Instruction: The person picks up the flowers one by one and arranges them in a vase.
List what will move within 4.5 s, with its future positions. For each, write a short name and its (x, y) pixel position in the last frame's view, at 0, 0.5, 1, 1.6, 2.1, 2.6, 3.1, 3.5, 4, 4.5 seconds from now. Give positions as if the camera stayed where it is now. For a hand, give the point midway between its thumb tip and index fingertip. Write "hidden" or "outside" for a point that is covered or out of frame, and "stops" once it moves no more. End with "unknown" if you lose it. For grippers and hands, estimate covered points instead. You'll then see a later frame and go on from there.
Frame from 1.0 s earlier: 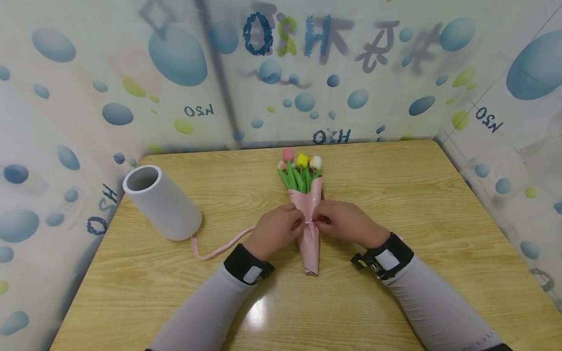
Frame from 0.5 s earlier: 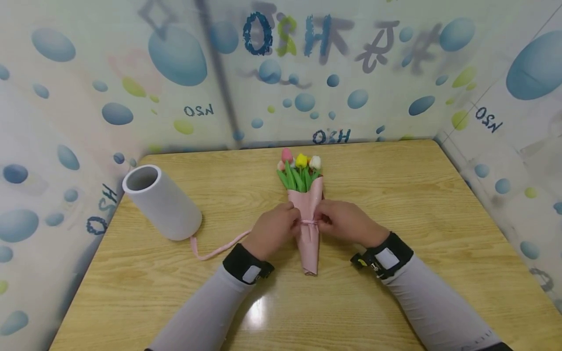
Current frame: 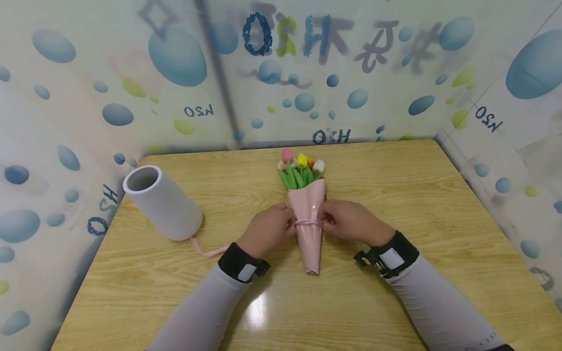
pink ribbon: (307, 222) (307, 221) (307, 221) (305, 222) (304, 221) (290, 231) (291, 231) (237, 246) stops
left hand: (286, 228) (297, 223) (301, 222) (284, 220) (252, 218) (211, 227) (204, 239) (215, 228) (267, 215) (288, 213)
right hand: (318, 223) (307, 224) (307, 224) (311, 219) (338, 218) (378, 215) (404, 225) (394, 202) (331, 202) (315, 206)

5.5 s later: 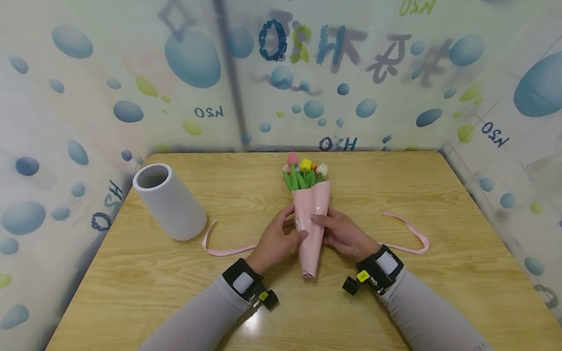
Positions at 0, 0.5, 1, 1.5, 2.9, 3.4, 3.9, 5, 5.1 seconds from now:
pink wrapping paper: (311, 224) (314, 224) (315, 223) (318, 214) (302, 207) (302, 212) (308, 219) (315, 225) (315, 225)
bunch of mixed-color tulips: (305, 179) (310, 172) (311, 168) (320, 159) (311, 172) (306, 170) (308, 177) stops
yellow tulip: (307, 182) (312, 175) (315, 172) (325, 162) (312, 175) (312, 169) (311, 180) stops
left hand: (297, 217) (298, 218) (300, 218) (298, 217) (296, 221) (319, 246) (329, 267) (312, 251) (306, 248)
right hand: (306, 210) (304, 210) (306, 207) (313, 202) (306, 201) (320, 185) unknown

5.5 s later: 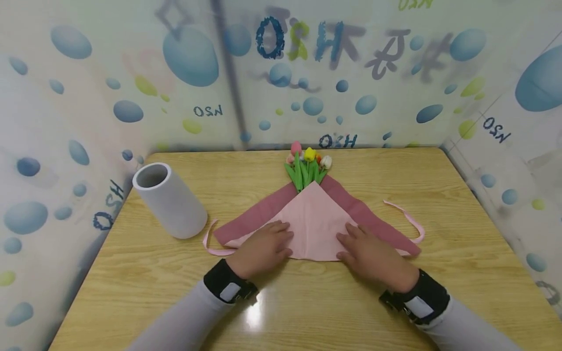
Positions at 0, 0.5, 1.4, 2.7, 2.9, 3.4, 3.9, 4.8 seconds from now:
pink wrapping paper: (313, 220) (313, 213) (312, 209) (315, 221) (317, 236) (316, 244) (317, 234) (320, 220)
left hand: (287, 243) (283, 234) (279, 223) (274, 240) stops
right hand: (333, 246) (335, 229) (339, 206) (353, 233) (351, 237) (346, 234) (345, 224) (345, 210)

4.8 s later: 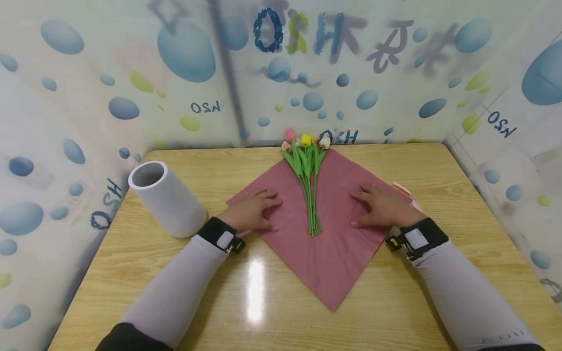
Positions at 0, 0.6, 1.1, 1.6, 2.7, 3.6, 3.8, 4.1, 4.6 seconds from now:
white ceramic vase: (168, 200) (168, 200) (168, 200) (168, 200) (167, 199) (176, 201) (181, 201) (191, 203) (216, 209)
left hand: (276, 215) (278, 209) (268, 202) (214, 186) (155, 190) (164, 191) (170, 192) (180, 195) (206, 203)

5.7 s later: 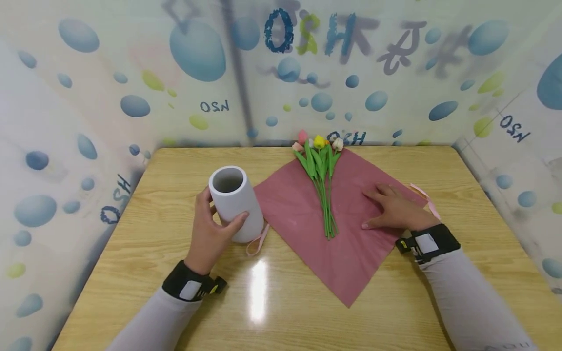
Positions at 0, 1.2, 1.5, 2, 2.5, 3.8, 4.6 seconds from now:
white ceramic vase: (237, 205) (251, 197) stops
pink wrapping paper: (339, 216) (351, 216) stops
left hand: (229, 199) (244, 191) stops

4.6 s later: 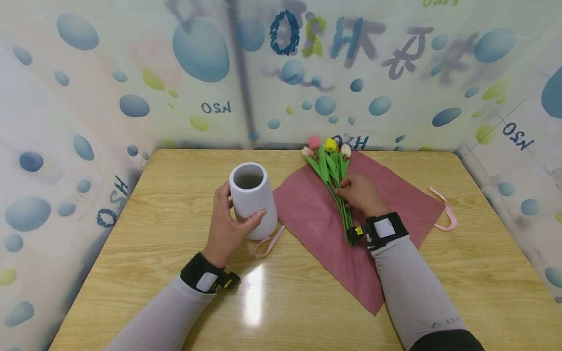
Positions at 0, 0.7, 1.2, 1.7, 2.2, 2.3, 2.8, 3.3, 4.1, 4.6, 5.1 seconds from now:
yellow tulip: (336, 186) (340, 177) (342, 171) (340, 167) (334, 164) (333, 163) (332, 151) (319, 132) (300, 117) (277, 119) (263, 132)
right hand: (333, 190) (337, 180) (338, 172) (335, 168) (330, 166) (328, 166) (328, 150) (315, 131) (284, 130) (260, 143) (252, 154)

